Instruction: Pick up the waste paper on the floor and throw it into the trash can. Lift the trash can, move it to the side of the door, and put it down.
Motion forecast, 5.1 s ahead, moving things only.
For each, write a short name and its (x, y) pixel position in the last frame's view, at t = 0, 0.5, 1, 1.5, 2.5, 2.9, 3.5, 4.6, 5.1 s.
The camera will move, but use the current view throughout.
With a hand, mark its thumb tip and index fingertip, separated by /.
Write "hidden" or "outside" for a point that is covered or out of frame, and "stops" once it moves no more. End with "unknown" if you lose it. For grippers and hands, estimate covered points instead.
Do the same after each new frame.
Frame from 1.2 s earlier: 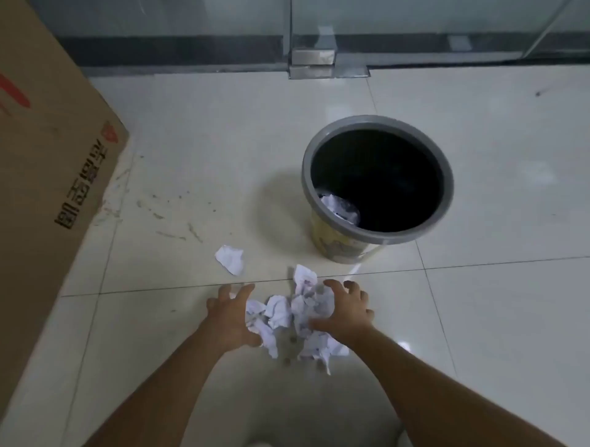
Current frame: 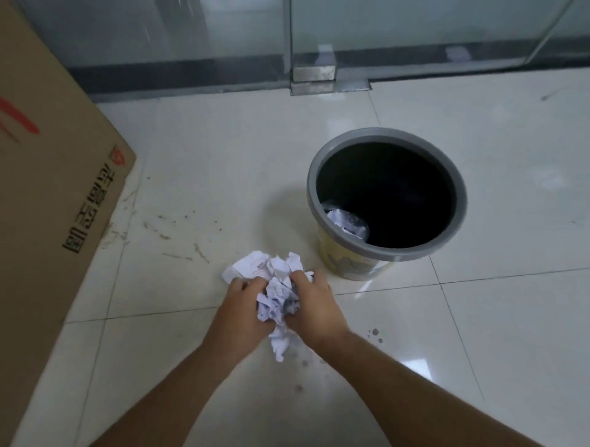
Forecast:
bunch of crumpled white paper: (275, 290) (356, 116) (388, 131) (372, 218) (357, 220) (357, 220) (357, 220) (357, 219) (358, 196)
small white paper scrap: (229, 275) (229, 275) hidden hidden (251, 287) (240, 233) (410, 96) hidden hidden
yellow trash can with gray rim: (383, 203) (383, 203) (383, 203) (383, 203) (383, 203) (383, 203) (383, 203) (387, 200) (431, 99)
left hand: (273, 323)/(271, 294) (362, 158)/(358, 102) (394, 169)/(394, 117) (384, 205)/(386, 139) (248, 292)/(247, 286) (245, 241)/(241, 236) (394, 129)/(389, 108) (323, 180)/(320, 168) (294, 98)/(291, 87)
right hand: (288, 311)/(287, 282) (375, 140)/(388, 104) (410, 155)/(425, 119) (403, 198)/(415, 132) (311, 302)/(316, 271) (263, 270)/(269, 234) (411, 132)/(430, 86) (455, 204)/(456, 179) (561, 117)/(536, 76)

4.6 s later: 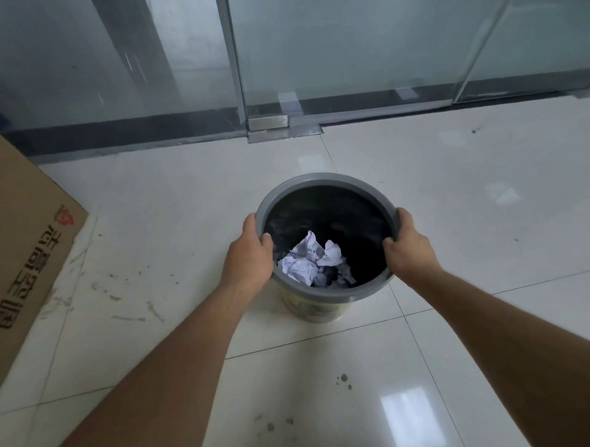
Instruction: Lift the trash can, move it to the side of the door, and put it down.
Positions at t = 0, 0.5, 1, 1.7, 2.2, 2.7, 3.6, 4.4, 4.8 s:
bunch of crumpled white paper: (312, 262) (294, 247) hidden hidden hidden hidden hidden hidden outside
yellow trash can with gray rim: (325, 246) (316, 171) hidden hidden hidden hidden hidden hidden hidden
left hand: (264, 231)/(262, 218) (198, 169)/(203, 156) unknown
right hand: (394, 242)/(392, 217) (441, 170)/(421, 133) unknown

